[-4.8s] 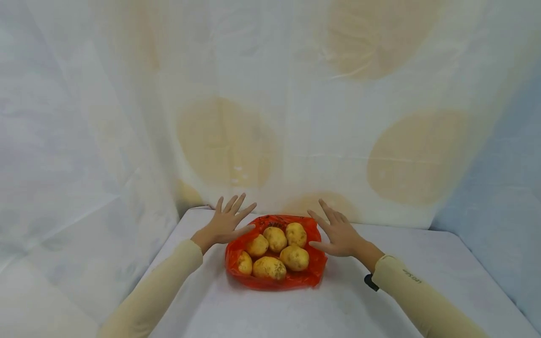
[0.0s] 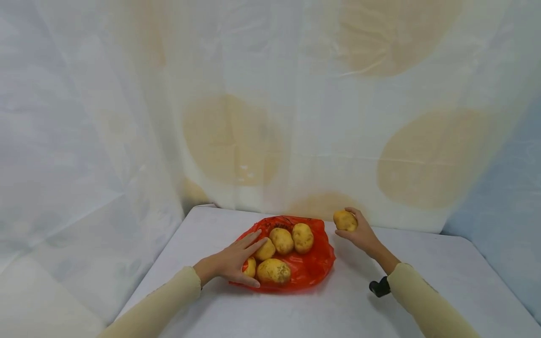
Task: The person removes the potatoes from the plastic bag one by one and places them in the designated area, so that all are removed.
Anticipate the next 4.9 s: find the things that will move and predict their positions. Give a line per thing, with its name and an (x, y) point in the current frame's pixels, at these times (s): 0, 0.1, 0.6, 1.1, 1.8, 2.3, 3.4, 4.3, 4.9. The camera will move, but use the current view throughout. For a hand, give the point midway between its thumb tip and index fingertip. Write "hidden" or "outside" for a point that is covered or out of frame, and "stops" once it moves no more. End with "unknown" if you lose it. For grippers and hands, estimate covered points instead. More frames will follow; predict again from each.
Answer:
yellow potato: (345, 222) (347, 222) (347, 228) (345, 234) (341, 235) stops
right hand: (341, 219) (342, 220) (344, 229) (342, 234) (340, 234) (342, 236) (369, 223) (351, 220) (329, 219)

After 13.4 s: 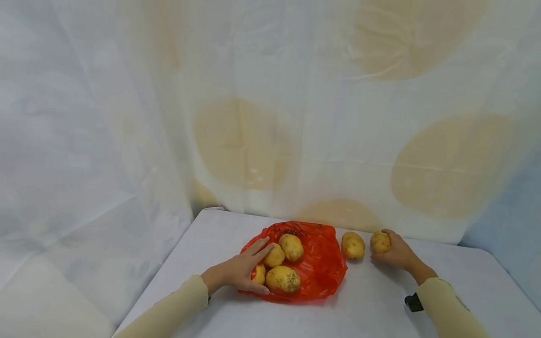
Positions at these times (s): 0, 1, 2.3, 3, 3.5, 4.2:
right hand: (378, 245) (377, 246) (377, 248) (389, 232) (385, 237) (360, 235)

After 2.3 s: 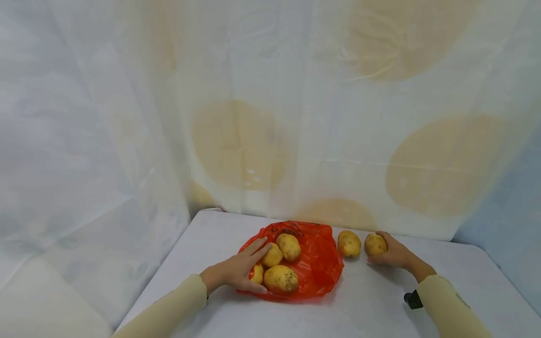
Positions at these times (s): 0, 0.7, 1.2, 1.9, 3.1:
right hand: (373, 246) (384, 230) (381, 235) (356, 233) (324, 243)

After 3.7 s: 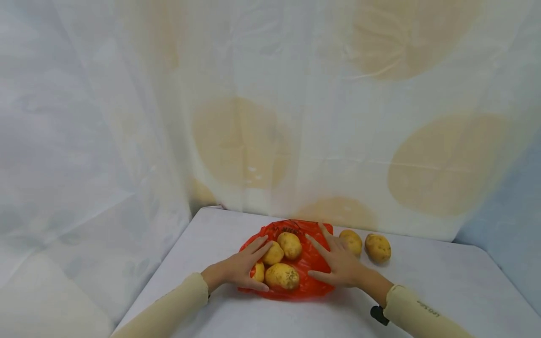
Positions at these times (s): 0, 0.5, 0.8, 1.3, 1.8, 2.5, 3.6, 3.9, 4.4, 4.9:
large oblong potato: (282, 276) (282, 276) (282, 276) (282, 276) (282, 277) (290, 278) (301, 282) (293, 286) (288, 287) (293, 273)
right hand: (308, 253) (298, 260) (292, 266) (287, 276) (279, 280) (286, 279) (294, 282) (284, 283) (280, 285) (287, 271)

